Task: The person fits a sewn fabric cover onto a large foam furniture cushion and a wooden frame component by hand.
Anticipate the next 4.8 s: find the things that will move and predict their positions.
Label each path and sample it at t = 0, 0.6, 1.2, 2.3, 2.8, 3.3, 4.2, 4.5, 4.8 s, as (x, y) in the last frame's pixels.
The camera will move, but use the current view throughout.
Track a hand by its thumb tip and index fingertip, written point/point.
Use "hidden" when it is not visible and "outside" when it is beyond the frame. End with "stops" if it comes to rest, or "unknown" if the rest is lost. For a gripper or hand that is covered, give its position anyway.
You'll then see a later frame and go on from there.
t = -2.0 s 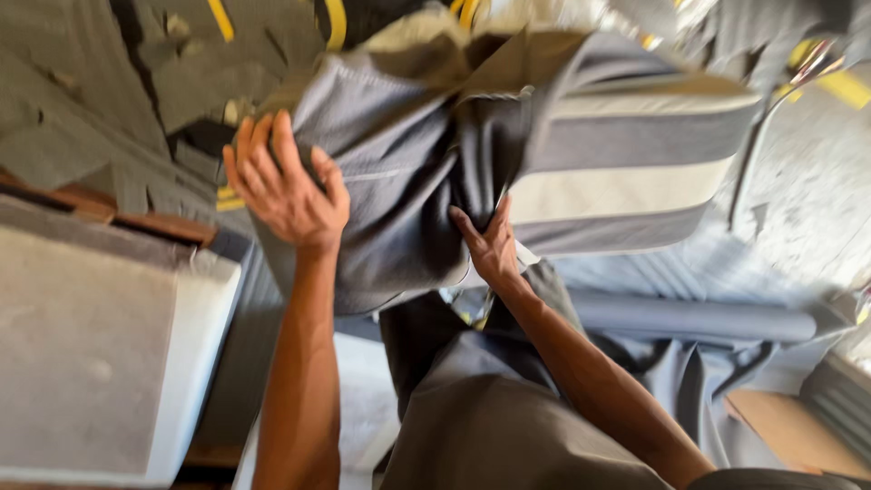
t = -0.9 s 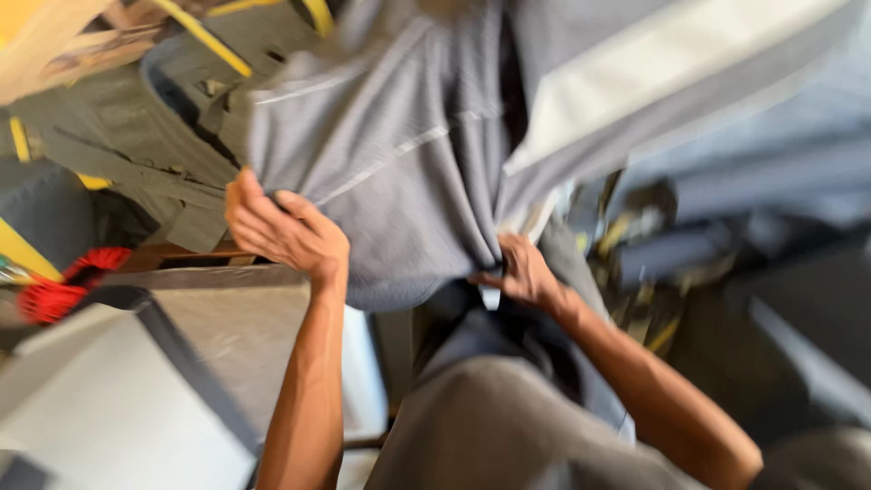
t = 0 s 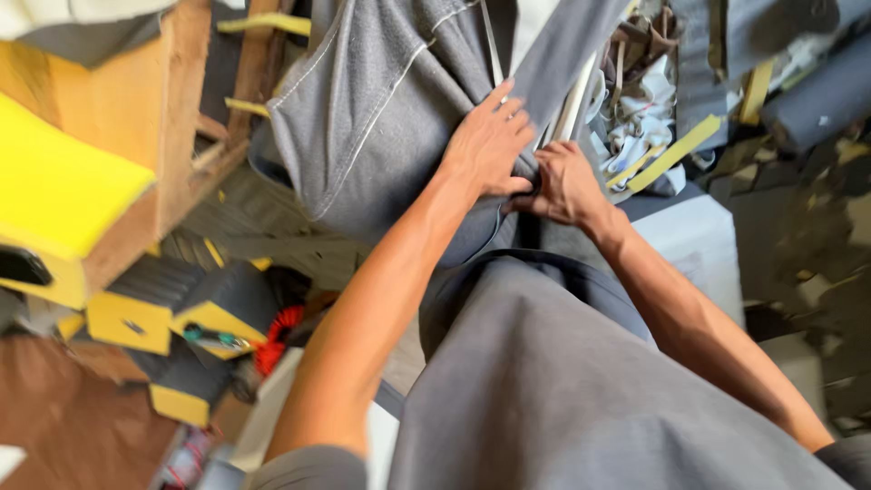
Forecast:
grey and cream striped fabric cover: (456, 82) (499, 51) (529, 10) outside outside outside outside outside outside
left hand: (530, 187)/(525, 127) (453, 223)/(490, 184) (447, 236)/(486, 158) (555, 114)/(546, 100) outside outside outside outside outside
right hand: (503, 213)/(534, 183) (490, 238)/(505, 192) (496, 202)/(512, 162) (752, 97)/(753, 93) outside outside outside outside outside

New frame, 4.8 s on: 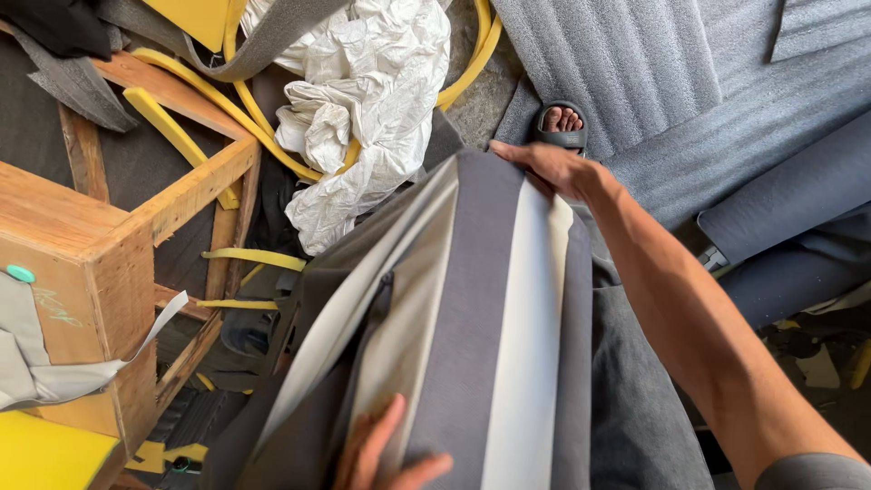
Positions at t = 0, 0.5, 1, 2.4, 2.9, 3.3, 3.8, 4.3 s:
grey and cream striped fabric cover: (456, 327) (439, 353) (489, 318) (582, 333) (481, 423) outside outside outside
foam-padded wooden frame: hidden (453, 169) (504, 162) (559, 160) (462, 80) stops
left hand: (430, 487)/(438, 455) outside/(449, 464) (443, 467)/(455, 440) (402, 237)/(431, 178) (336, 259)/(355, 230) (332, 484)/(309, 459) outside outside
right hand: (500, 144)/(498, 168) (457, 236)/(463, 231) (587, 213)/(553, 190) (580, 486)/(576, 463) (625, 336)/(596, 337) outside outside outside

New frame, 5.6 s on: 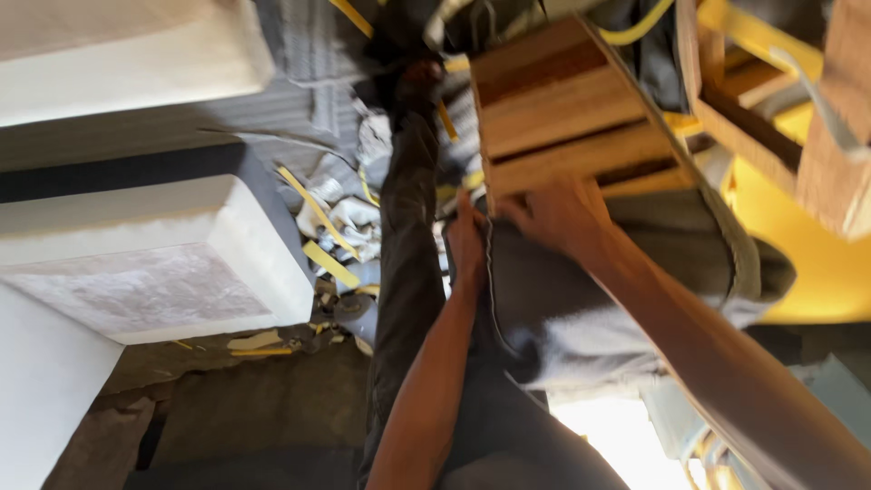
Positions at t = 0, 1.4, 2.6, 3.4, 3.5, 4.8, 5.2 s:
grey and cream striped fabric cover: (619, 293) (600, 304) (620, 300) (606, 285) (608, 287) (627, 281) (669, 305)
left hand: (460, 203)/(477, 233) (706, 187)/(680, 165) (702, 167)/(648, 167) (691, 125)/(646, 140) (704, 138)/(660, 145) (691, 128)/(650, 129) (635, 338)/(644, 311)
right hand: (507, 206)/(539, 206) (723, 184)/(697, 187) (671, 162)/(655, 193) (679, 135)/(672, 176) (684, 126)/(673, 164) (657, 364)/(664, 346) (731, 250)/(711, 215)

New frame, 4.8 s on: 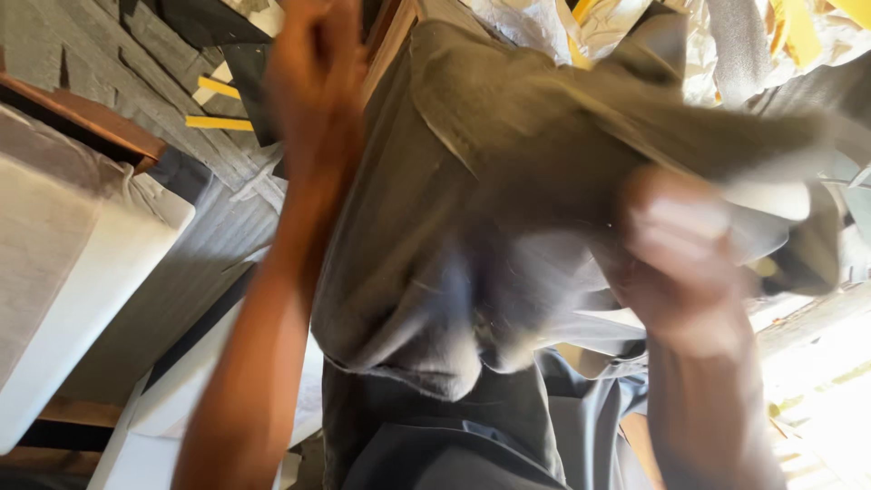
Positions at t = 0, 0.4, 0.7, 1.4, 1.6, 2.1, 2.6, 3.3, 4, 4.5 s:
grey and cream striped fabric cover: (524, 204) (490, 234) (471, 262) (416, 270) (451, 259) (435, 259) (399, 240) (351, 248) (463, 209) (486, 185)
foam-padded wooden frame: (388, 48) (388, 48) (388, 48) (388, 48) (388, 48) (365, 93) (359, 83) (315, 126) (374, 67) (385, 64)
left hand: (343, 13)/(346, 42) (443, 301)/(315, 293) (321, 338)/(296, 312) (360, 364)/(269, 324) (390, 346)/(285, 325) (354, 333)/(337, 301) (326, 308)/(282, 290) (331, 355)/(349, 279) (363, 214)/(383, 198) (386, 160)/(404, 190)
right hand: (642, 283)/(663, 247) (430, 128)/(455, 85) (274, 206)/(359, 205) (412, 246)/(378, 222) (465, 224)/(448, 166) (376, 282)/(361, 246) (376, 197)/(357, 175) (368, 350)/(319, 309) (347, 197)/(368, 168) (330, 171)/(378, 156)

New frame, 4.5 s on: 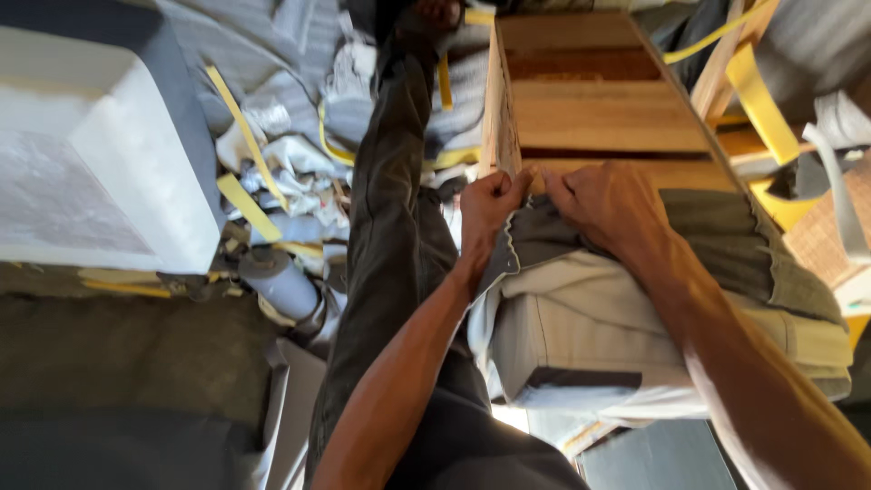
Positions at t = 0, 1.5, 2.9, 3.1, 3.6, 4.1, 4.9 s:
grey and cream striped fabric cover: (646, 320) (626, 309) (610, 331) (591, 323) (589, 310) (547, 243) (546, 235)
foam-padded wooden frame: (599, 122) (619, 82) stops
left hand: (525, 180)/(506, 209) (491, 143)/(486, 176) (715, 241)/(665, 197) (706, 219)/(655, 189) (692, 140)/(648, 149) (646, 67)/(614, 71) (639, 56)/(591, 61)
right hand: (539, 176)/(570, 203) (530, 160)/(555, 182) (741, 231)/(699, 224) (711, 240)/(690, 214) (701, 183)/(670, 217) (618, 108)/(597, 140) (640, 192)/(624, 183)

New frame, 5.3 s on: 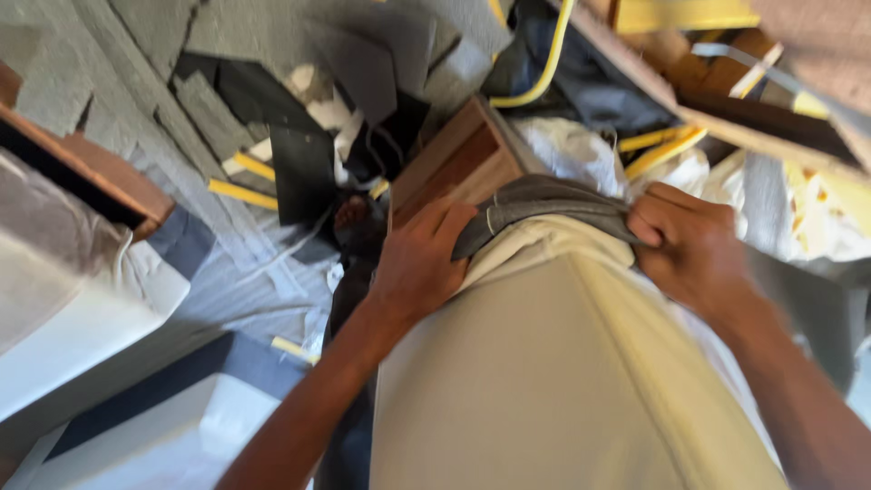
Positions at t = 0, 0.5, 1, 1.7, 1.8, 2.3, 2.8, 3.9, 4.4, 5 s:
grey and cream striped fabric cover: (551, 347) (560, 370) (599, 451) (597, 372) (596, 360) (564, 356) (584, 343) (595, 320) (483, 333) (562, 428)
left hand: (460, 260)/(471, 214) (370, 363)/(361, 337) (359, 476)/(353, 464) (393, 283)/(410, 310) (397, 275)/(411, 305) (390, 283)/(400, 286) (394, 246)/(413, 273) (404, 219)/(415, 248) (372, 240)/(375, 235) outside/(627, 461)
right hand: (650, 238)/(663, 238) (648, 244)/(625, 212) (629, 276)/(610, 233) (570, 162)/(612, 204) (569, 147)/(604, 189) (576, 147)/(571, 195) (552, 136)/(586, 169) (600, 142)/(627, 168) unknown

